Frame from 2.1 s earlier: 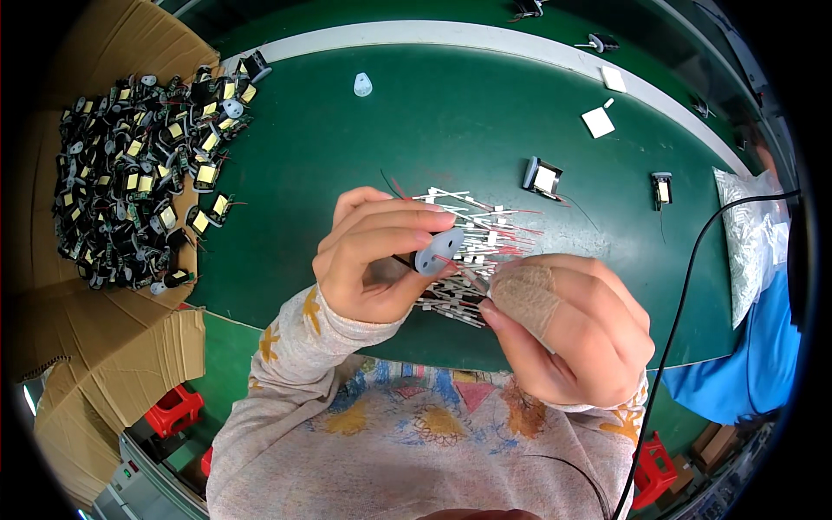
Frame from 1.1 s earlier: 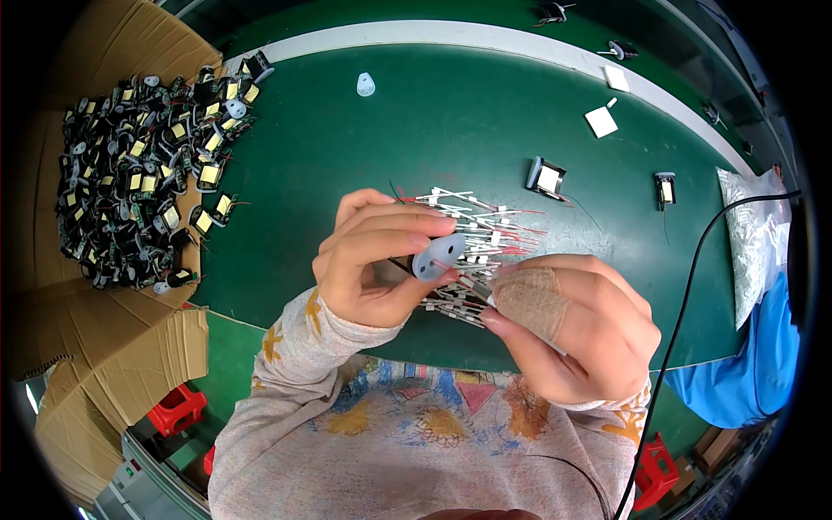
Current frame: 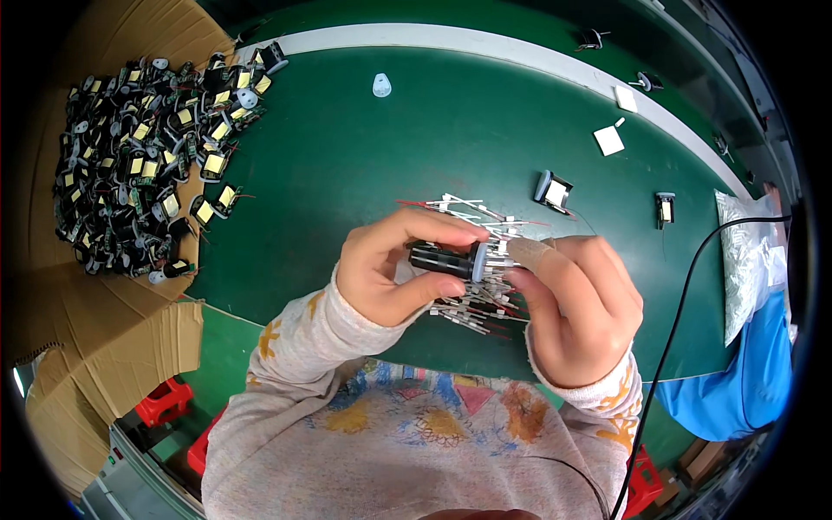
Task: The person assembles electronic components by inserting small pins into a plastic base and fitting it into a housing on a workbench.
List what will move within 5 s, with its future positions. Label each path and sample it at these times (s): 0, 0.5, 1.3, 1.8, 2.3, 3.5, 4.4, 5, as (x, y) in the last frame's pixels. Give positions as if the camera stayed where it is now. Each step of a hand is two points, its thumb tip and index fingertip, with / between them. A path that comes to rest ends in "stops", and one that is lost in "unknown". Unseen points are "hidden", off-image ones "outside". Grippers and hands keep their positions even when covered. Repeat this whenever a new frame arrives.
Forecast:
black battery module with grey cap: (449, 260) (448, 274) (465, 226) (502, 150) hidden (574, 43) stops
white pin with red wires: (501, 264) (492, 273) (514, 231) (561, 159) (498, 7) (601, 58) stops
black battery module with grey cap: (554, 192) (554, 192) (554, 192) (554, 192) (554, 192) (427, 198) (456, 279) (451, 251)
white pin with red wires: hidden hidden hidden hidden hidden (547, 193) (529, 234) (564, 236)
left hand: (467, 292)/(460, 244) (471, 294)/(446, 264) (483, 248)/(464, 220) (509, 156)/(487, 138) (484, 32)/(496, 10) (437, 232)/(434, 181) (461, 320)/(474, 267) (465, 273)/(445, 226)
right hand: (522, 278)/(528, 249) (530, 311)/(512, 261) (527, 242)/(531, 225) (563, 157)/(552, 147) (666, 222)/(687, 202) (547, 219)/(557, 179) (509, 252)/(514, 223) (546, 249)/(566, 222)

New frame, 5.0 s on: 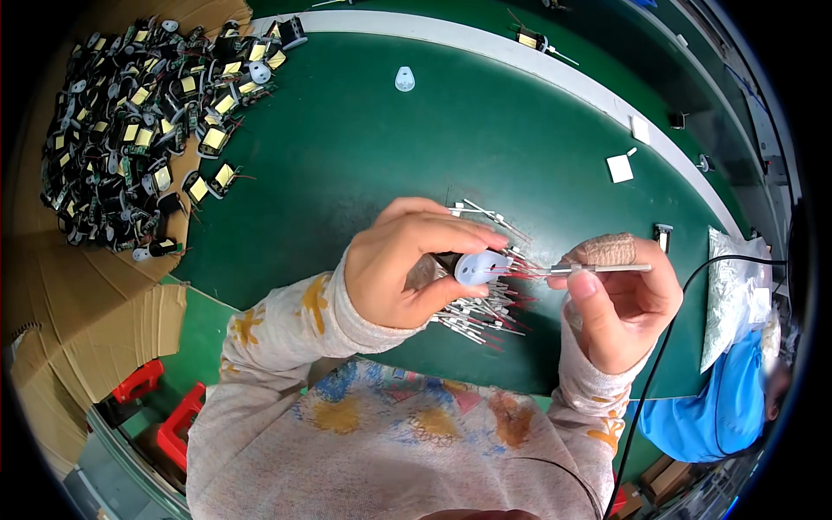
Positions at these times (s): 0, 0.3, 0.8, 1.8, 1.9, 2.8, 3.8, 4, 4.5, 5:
black battery module with grey cap: (473, 268) (476, 271) (470, 261) (472, 271) (473, 271) (472, 268) (457, 265) (454, 268) (474, 269) (512, 69)
white pin with red wires: (585, 268) (577, 284) (562, 321) (509, 305) (510, 305) (528, 320) (497, 268) (492, 267) (546, 271) (559, 85)
left hand: (478, 288)/(472, 244) (477, 295)/(469, 249) (473, 279)/(469, 240) (471, 290)/(465, 249) (471, 289)/(466, 249) (467, 279)/(465, 243) (467, 287)/(453, 264) (471, 287)/(454, 266) (479, 277)/(465, 250) (516, 84)/(510, 74)
right hand: (566, 277)/(588, 255) (555, 290)/(578, 269) (541, 307)/(572, 298) (524, 329)/(543, 316) (524, 330)/(543, 317) (526, 320)/(549, 305) (520, 303)/(515, 270) (518, 292)/(510, 262) (522, 269)/(527, 252) (606, 201)/(617, 170)

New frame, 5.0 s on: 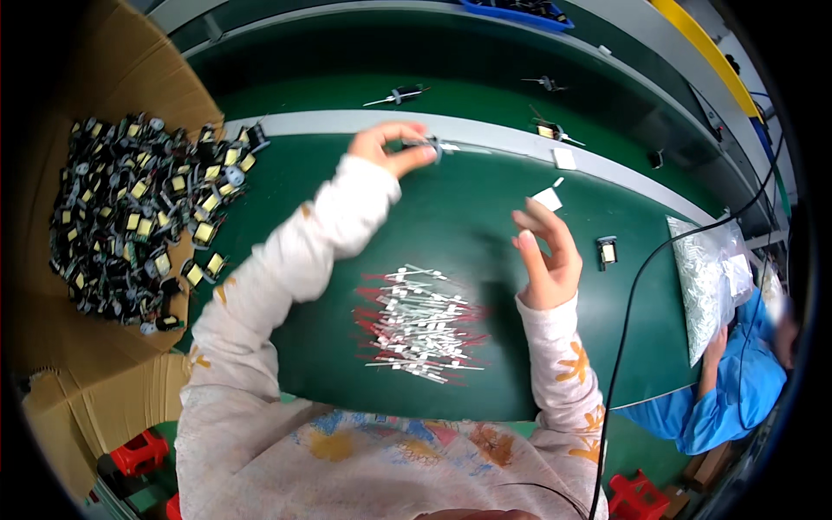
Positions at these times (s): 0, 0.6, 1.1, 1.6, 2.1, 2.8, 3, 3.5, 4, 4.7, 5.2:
black battery module with grey cap: (421, 147) (461, 119) stops
white pin with red wires: (464, 148) (489, 124) (489, 124) (489, 124) (489, 124) (489, 124) (489, 124) (489, 124) (489, 124) (489, 124) hidden
black battery module with grey cap: (607, 251) (609, 257) (431, 196) (336, 264) (363, 282) (385, 311) (413, 251) (590, 235) stops
white pin with red wires: hidden hidden hidden (453, 253) (459, 261) (463, 352) (510, 351) (568, 271) (534, 253) (385, 165) (468, 139)
bunch of black and yellow battery modules: hidden hidden hidden hidden hidden hidden hidden (180, 203) (203, 185) (248, 197) (310, 205)
loose grey plastic cap: (347, 172) (347, 172) (347, 172) (347, 172) (347, 172) (347, 172) (347, 172) (347, 172) (347, 172) (347, 172) (400, 194)
left hand: (431, 157)/(426, 150) (592, 249)/(607, 249) (423, 206)/(416, 166) (371, 273)/(352, 248) (376, 305)/(373, 257) (388, 329)/(376, 289) (414, 271)/(419, 232) (487, 213)/(479, 165) (173, 147)/(160, 156) (230, 133)/(231, 128) (359, 157)/(364, 137)
right hand: (522, 235)/(531, 205) (516, 298)/(518, 295) (495, 267)/(494, 254) (466, 261)/(467, 252) (445, 278)/(448, 247) (436, 369)/(464, 348) (521, 346)/(524, 329) (582, 274)/(575, 266) (539, 265)/(538, 259) (384, 171)/(380, 166) (474, 136)/(472, 130)

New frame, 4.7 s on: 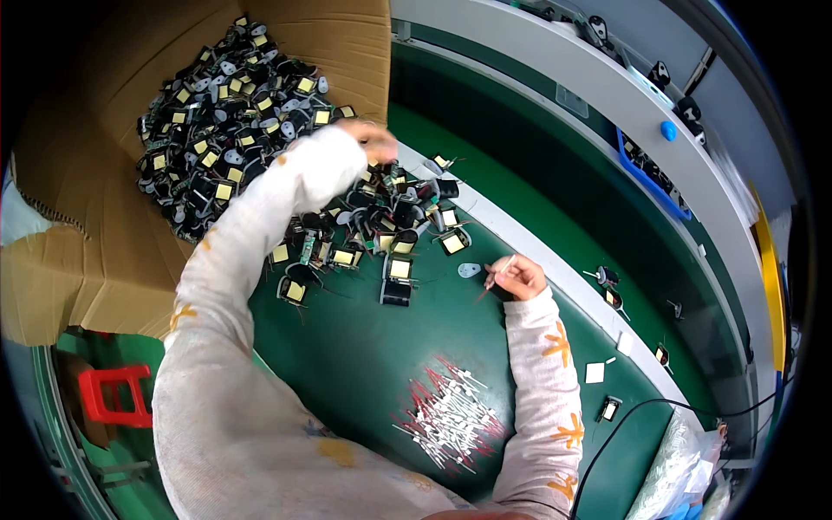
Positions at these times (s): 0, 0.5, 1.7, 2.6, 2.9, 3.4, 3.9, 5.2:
white pin with red wires: (501, 272) (568, 287) (583, 287) (597, 330) (601, 346) (603, 348) (605, 404) (523, 455)
bunch of black and yellow battery modules: (377, 221) (421, 262) (415, 283) (458, 314) (446, 308) (448, 312) (458, 312) (463, 313)
loose grey plastic cap: (469, 270) (498, 302) (522, 331) hidden hidden hidden hidden hidden
white square pad: (594, 373) (594, 373) (594, 373) hidden hidden hidden (600, 393) (578, 391)
left hand: (396, 155)/(396, 148) (485, 252)/(495, 235) (297, 144)/(278, 132) (485, 314)/(509, 299) (424, 141)/(415, 125) (422, 286)/(440, 258) (453, 394)/(459, 364) (474, 412)/(494, 394)
right hand: (497, 276)/(496, 270) (575, 288)/(575, 282) (588, 288)/(587, 280) (604, 333)/(605, 324) (606, 349)/(608, 339) (605, 352)/(607, 341) (607, 408)/(612, 395) (491, 451)/(513, 443)

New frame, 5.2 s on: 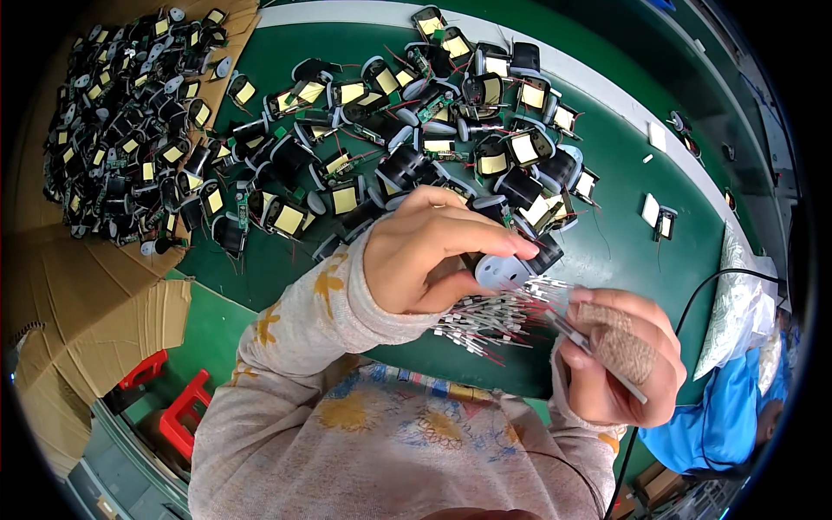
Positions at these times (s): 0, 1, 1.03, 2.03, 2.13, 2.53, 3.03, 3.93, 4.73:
white pin with red wires: (588, 344) (548, 341) (547, 340) (548, 337) (549, 337) (542, 330) (537, 324) (519, 282) (572, 108)
black battery module with grey cap: (497, 270) (489, 268) (489, 268) (488, 268) (488, 268) (486, 269) (483, 268) (480, 271) (471, 283)
left hand: (492, 277)/(509, 242) (481, 266)/(493, 242) (481, 266)/(493, 242) (478, 279)/(486, 246) (479, 280)/(486, 245) (477, 280)/(484, 246) (473, 277)/(479, 246) (481, 299)/(472, 263) (486, 295)/(474, 265)
right hand: (534, 344)/(565, 328) (518, 334)/(552, 323) (517, 334)/(551, 323) (515, 337)/(548, 317) (519, 335)/(548, 315) (517, 334)/(547, 320) (541, 361)/(548, 308) (533, 304)/(537, 281) (524, 291)/(521, 278)

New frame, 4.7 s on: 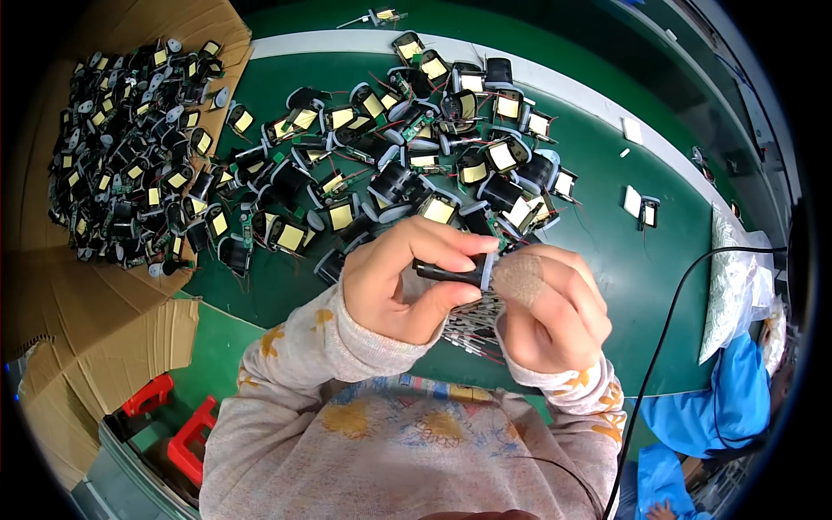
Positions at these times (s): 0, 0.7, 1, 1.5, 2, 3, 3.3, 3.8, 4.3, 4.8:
white pin with red wires: (542, 120) (553, 36) (570, 46) stops
black battery module with grey cap: (456, 270) (517, 23) (536, 34) stops
black battery module with grey cap: hidden hidden hidden (505, 137) (476, 236) (484, 289) (492, 284) (488, 296) (485, 291) (483, 289)
white pin with red wires: hidden hidden hidden hidden (548, 288) (605, 259) (607, 338) (573, 345) (559, 347) (550, 342)
left hand: (475, 288)/(461, 260) (515, 45)/(505, 35) (534, 94)/(541, 71) (494, 161)/(518, 129) (473, 257)/(484, 212) (494, 328)/(511, 285) (495, 324)/(491, 250) (492, 335)/(492, 272) (497, 321)/(490, 268) (494, 316)/(489, 267)
right hand: (511, 283)/(504, 268) (641, 201)/(653, 170) (602, 243)/(620, 218) (486, 311)/(477, 292) (553, 284)/(586, 209) (591, 269)/(606, 253) (563, 347)/(594, 322) (524, 350)/(553, 326) (519, 347)/(555, 320) (517, 344)/(552, 317)

